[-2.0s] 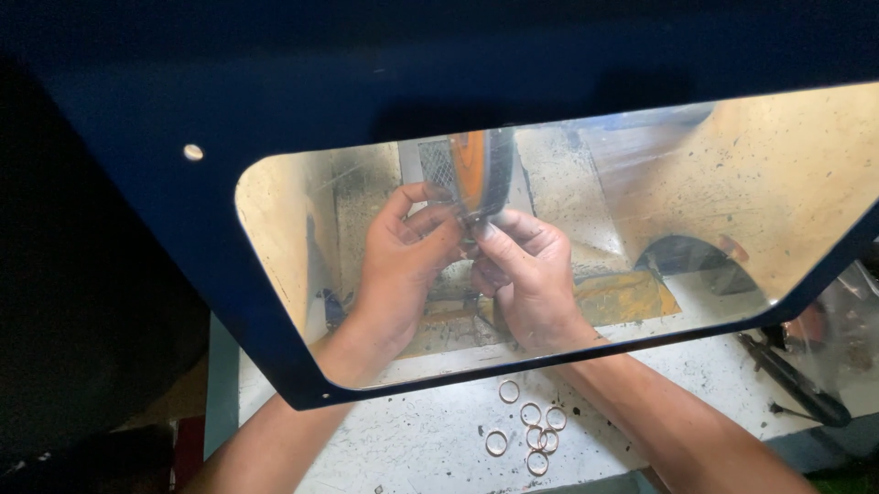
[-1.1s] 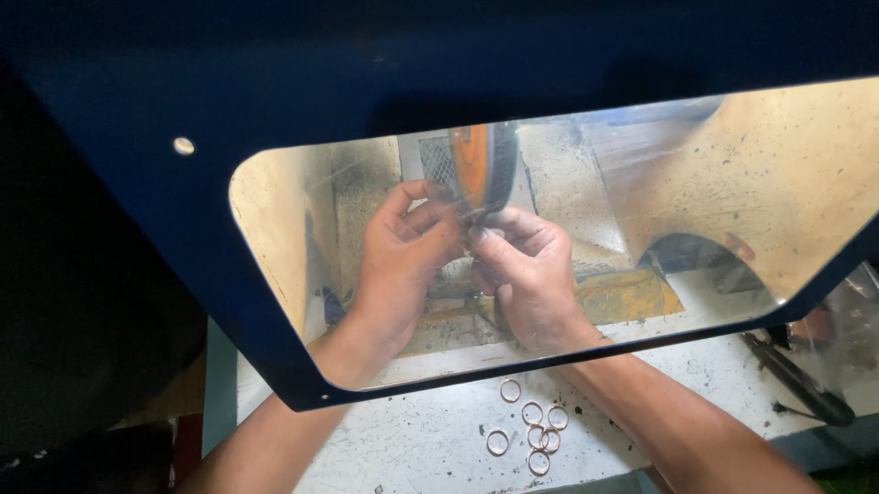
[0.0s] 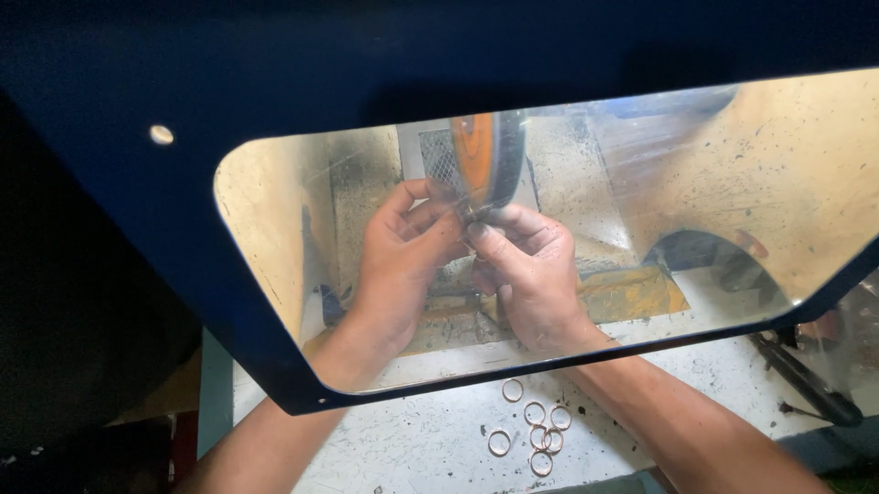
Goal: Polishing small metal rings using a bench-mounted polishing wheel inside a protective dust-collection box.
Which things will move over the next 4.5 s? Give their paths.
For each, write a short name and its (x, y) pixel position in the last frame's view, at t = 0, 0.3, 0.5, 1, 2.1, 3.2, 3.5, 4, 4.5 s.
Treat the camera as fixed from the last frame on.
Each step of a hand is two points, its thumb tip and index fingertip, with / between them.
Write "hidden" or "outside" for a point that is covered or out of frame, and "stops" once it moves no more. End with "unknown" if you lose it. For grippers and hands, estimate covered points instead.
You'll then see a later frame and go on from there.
left hand: (471, 216)/(459, 190) (471, 217)/(459, 192) (470, 212)/(456, 188) (469, 211)/(451, 182) (469, 215)/(436, 191) (474, 215)/(437, 191) (470, 213)/(434, 192) (471, 220)/(438, 195) (469, 211)/(433, 190)
right hand: (469, 229)/(464, 217) (464, 227)/(459, 217) (467, 223)/(463, 215) (473, 218)/(466, 214) (473, 206)/(467, 199) (482, 211)/(477, 202) stops

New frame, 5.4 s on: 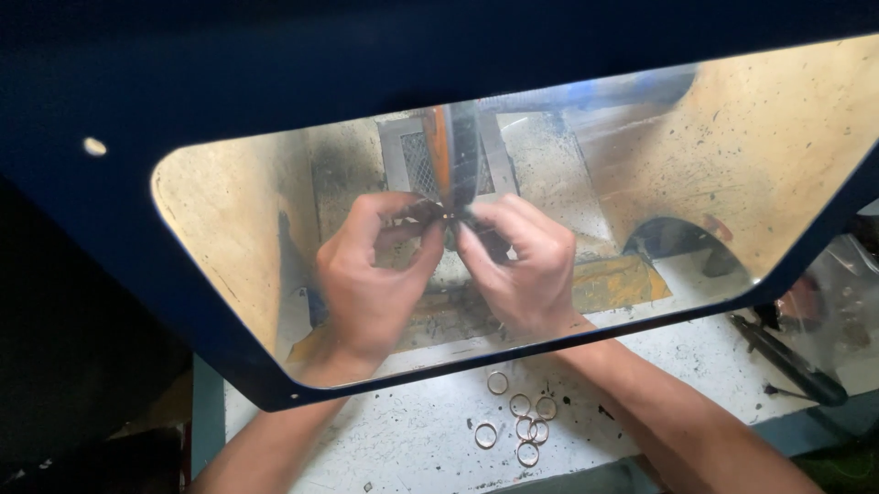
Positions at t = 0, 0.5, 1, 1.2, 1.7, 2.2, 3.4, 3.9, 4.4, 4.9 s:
left hand: (441, 225)/(423, 204) (439, 211)/(404, 195) (441, 218)/(407, 192) (437, 218)/(408, 193) (440, 210)/(405, 191) (442, 212)/(407, 192) (437, 219)/(411, 203) (436, 222)/(413, 206) stops
right hand: (446, 215)/(446, 217) (454, 208)/(446, 204) (449, 207)/(444, 209) (446, 211)/(443, 213) (454, 208)/(448, 198) (449, 206)/(442, 197) (433, 218)/(430, 211) (438, 222)/(435, 216) stops

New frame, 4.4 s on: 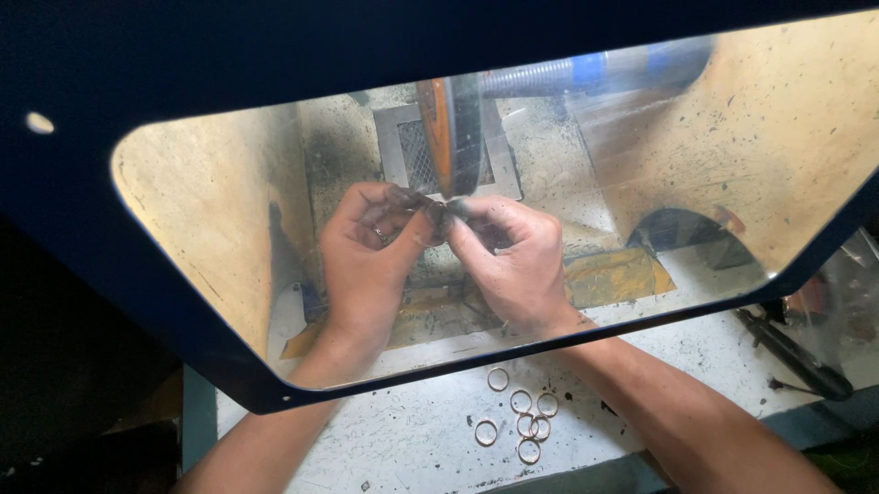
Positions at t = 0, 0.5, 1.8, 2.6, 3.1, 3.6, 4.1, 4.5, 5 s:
left hand: (434, 213)/(411, 198) (436, 211)/(415, 200) (434, 217)/(419, 203) (436, 197)/(407, 191) (437, 194)/(405, 186) (439, 203)/(411, 182) (441, 199)/(412, 186) (440, 208)/(413, 182) (433, 207)/(399, 183)
right hand: (442, 215)/(436, 208) (445, 215)/(436, 206) (442, 219)/(437, 214) (444, 195)/(435, 190) (440, 192)/(435, 191) (454, 205)/(445, 192) (448, 195)/(441, 192) (455, 206)/(446, 194) (442, 200)/(434, 201)

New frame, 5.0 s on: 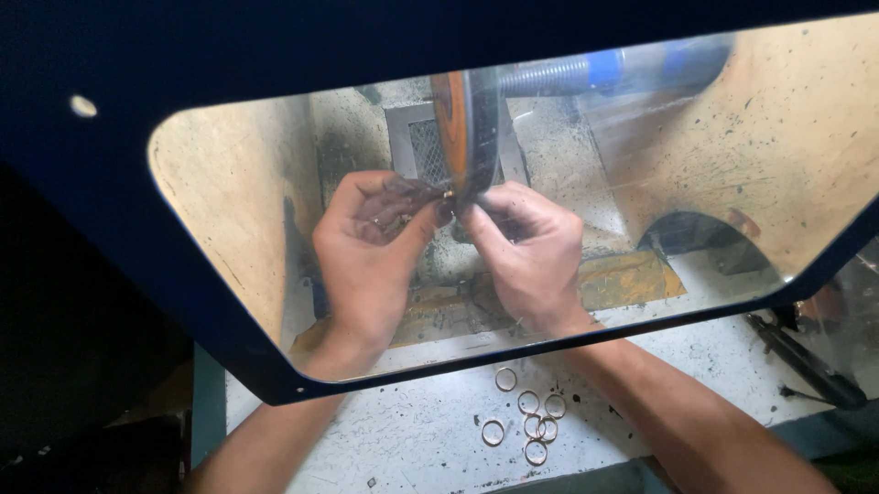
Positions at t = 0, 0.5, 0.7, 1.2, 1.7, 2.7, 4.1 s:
small metal ring: (455, 200) (456, 227) (462, 227) (459, 208) (463, 225) outside (511, 424)
left hand: (447, 206)/(413, 181) (454, 233)/(434, 212) (454, 234)/(448, 227) (457, 203)/(452, 192) (408, 192)/(426, 195) (394, 192)/(420, 212) (400, 198)/(427, 211)
right hand: (455, 199)/(447, 199) (467, 222)/(465, 228) (472, 219)/(467, 221) (459, 196)/(449, 198) (459, 229)/(455, 220) outside outside/(632, 492)

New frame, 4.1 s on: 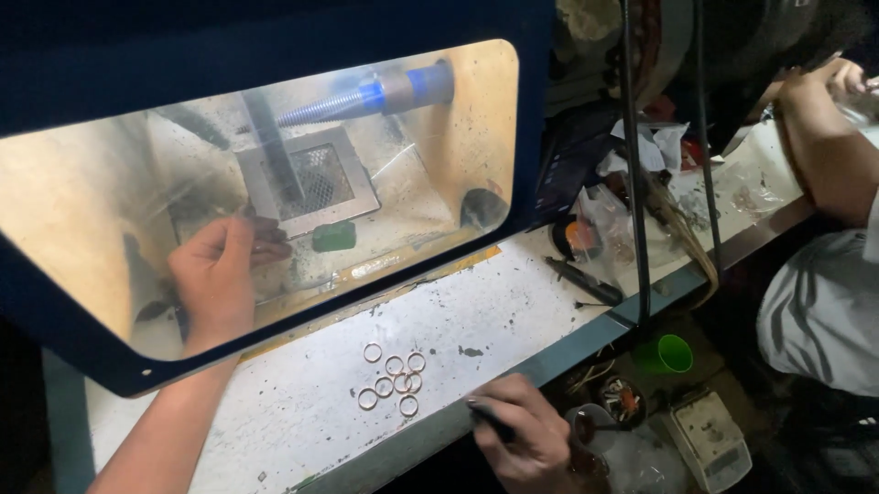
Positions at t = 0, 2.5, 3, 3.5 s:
left hand: (248, 220)/(276, 228) (241, 214)/(274, 225) (251, 220)/(281, 229) (279, 235)/(297, 240)

